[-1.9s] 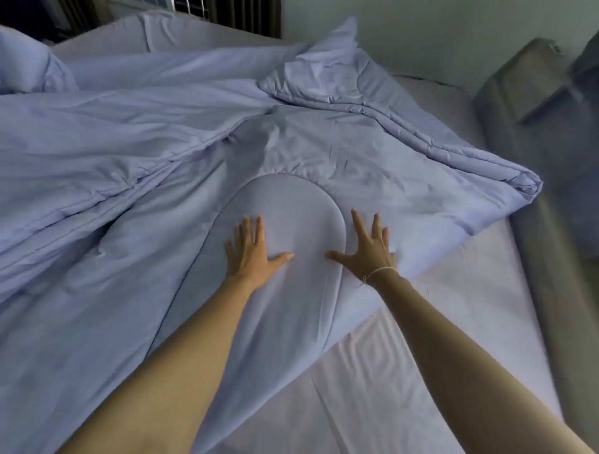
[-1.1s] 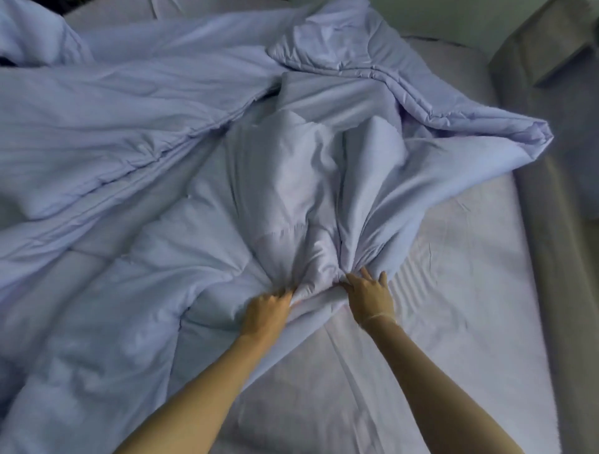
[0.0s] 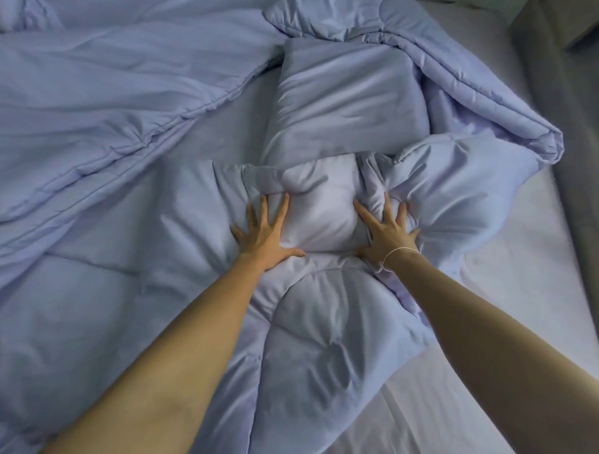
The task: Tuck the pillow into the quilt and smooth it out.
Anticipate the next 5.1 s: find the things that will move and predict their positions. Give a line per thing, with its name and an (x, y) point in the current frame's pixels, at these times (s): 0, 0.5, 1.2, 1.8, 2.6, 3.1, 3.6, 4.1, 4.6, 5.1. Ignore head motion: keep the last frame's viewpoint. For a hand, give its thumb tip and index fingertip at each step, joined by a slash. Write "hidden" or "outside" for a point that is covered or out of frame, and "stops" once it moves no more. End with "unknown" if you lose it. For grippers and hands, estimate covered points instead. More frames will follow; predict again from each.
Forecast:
lavender quilt: (234, 197) (219, 201) (330, 321) (372, 378) (497, 445) (476, 356) (458, 344) (444, 336) (497, 371) (418, 342)
left hand: (306, 253)/(284, 195) (272, 263)/(306, 229) (389, 338)/(327, 289) outside/(480, 413) outside (505, 403)/(498, 359) (467, 384)/(454, 344) (464, 382)/(455, 345) outside/(538, 422) outside/(552, 451)
right hand: (352, 249)/(357, 201) (397, 267)/(388, 246) outside outside outside (582, 441)/(592, 404) (556, 415)/(572, 388) (552, 414)/(574, 391) outside outside

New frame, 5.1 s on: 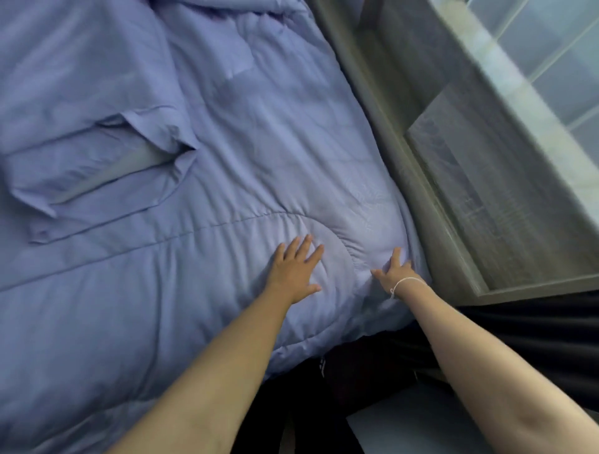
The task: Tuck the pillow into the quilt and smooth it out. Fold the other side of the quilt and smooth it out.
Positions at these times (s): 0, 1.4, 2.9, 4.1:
lavender quilt: (197, 225) outside outside outside
left hand: (321, 284)/(320, 242) outside outside outside
right hand: (373, 267)/(398, 250) outside outside outside

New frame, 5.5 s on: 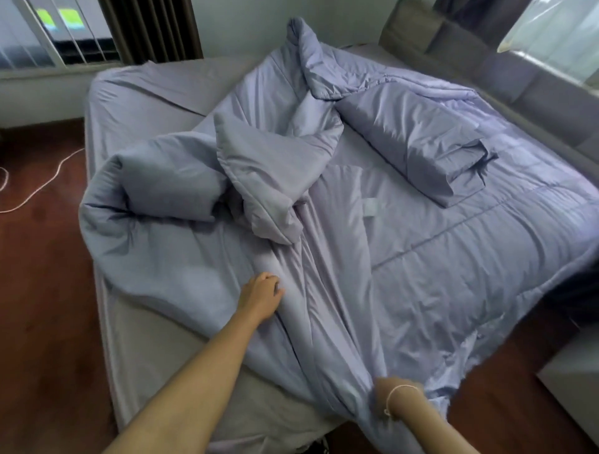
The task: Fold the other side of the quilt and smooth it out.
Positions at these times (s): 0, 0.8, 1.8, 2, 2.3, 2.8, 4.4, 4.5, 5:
lavender quilt: (328, 215) (298, 248) (295, 259) (311, 242) (277, 255) (198, 337) (247, 315) (242, 325) (193, 349)
left hand: (282, 286)/(277, 280) (292, 274)/(280, 258) (273, 291)/(275, 278) (246, 307)/(259, 298) (163, 375)/(176, 363) (82, 439)/(106, 400) unknown
right hand: (368, 404)/(377, 392) (318, 260)/(330, 235) (333, 290)/(348, 258) (327, 314)/(335, 279) (262, 366)/(256, 341) outside outside outside outside

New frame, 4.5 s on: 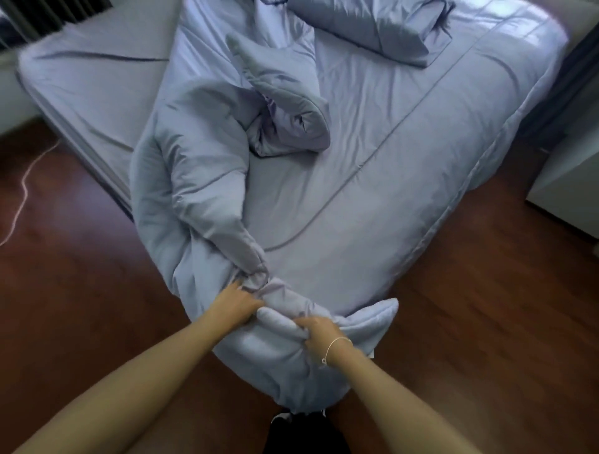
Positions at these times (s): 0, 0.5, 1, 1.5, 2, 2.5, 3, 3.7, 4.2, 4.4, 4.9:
lavender quilt: (328, 168) (304, 191) (303, 194) (293, 164) (252, 116) (214, 109) (194, 77) (201, 42) (244, 87) (249, 95) (177, 11)
left hand: (245, 319)/(247, 316) (220, 390)/(213, 362) (219, 332)/(219, 307) (218, 261)/(221, 235) (199, 162)/(203, 131) (130, 169)/(150, 153) (104, 135)/(122, 122) (153, 74)/(169, 70) (196, 96)/(206, 91) (188, 104)/(198, 99) (173, 34)/(185, 16)
right hand: (307, 339)/(292, 325) (286, 361)/(286, 339) (291, 336)/(296, 303) (286, 263)/(292, 244) (233, 192)/(262, 187) (162, 211)/(182, 200) (175, 169)/(199, 171) (188, 106)/(212, 111) (245, 104)/(278, 124) (249, 114)/(273, 123) (189, 37)/(195, 41)

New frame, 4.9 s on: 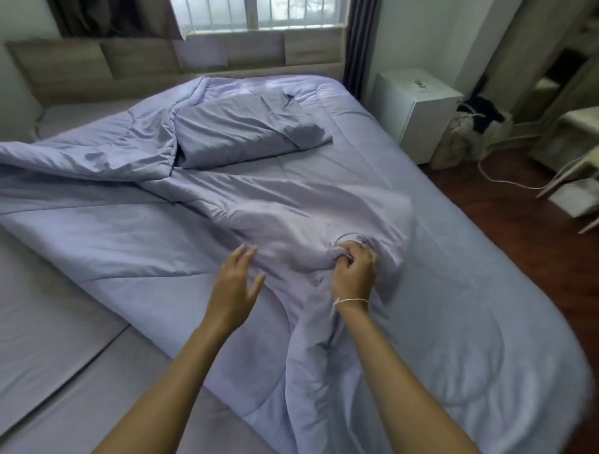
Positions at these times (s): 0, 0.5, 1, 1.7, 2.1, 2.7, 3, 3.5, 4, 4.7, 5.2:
lavender quilt: (318, 243) (242, 273) (136, 348) (20, 409) outside outside outside outside outside outside outside
left hand: (263, 275)/(253, 247) (182, 325)/(189, 306) outside outside outside outside outside outside outside outside outside
right hand: (340, 254)/(331, 254) (279, 301)/(297, 290) (123, 421)/(132, 399) outside outside outside outside outside outside outside outside

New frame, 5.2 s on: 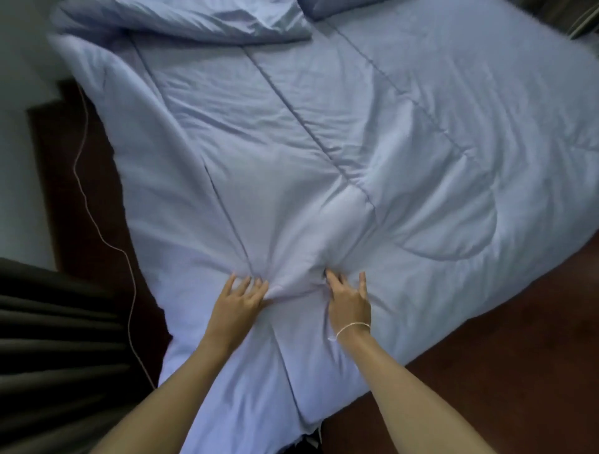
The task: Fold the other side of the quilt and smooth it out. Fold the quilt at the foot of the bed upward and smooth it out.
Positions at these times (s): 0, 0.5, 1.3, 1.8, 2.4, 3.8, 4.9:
lavender quilt: (328, 178) (337, 169) (369, 161) (369, 161) (369, 161) (369, 161) (242, 8)
left hand: (261, 293)/(261, 287) (261, 380)/(259, 325) (110, 220)/(121, 191) (26, 123)/(37, 97) outside outside (219, 3)/(227, 2)
right hand: (339, 310)/(329, 280) (327, 341)/(329, 297) (222, 266)/(240, 244) (163, 186)/(190, 165) (139, 40)/(161, 28) (190, 13)/outside (209, 36)/(237, 29)

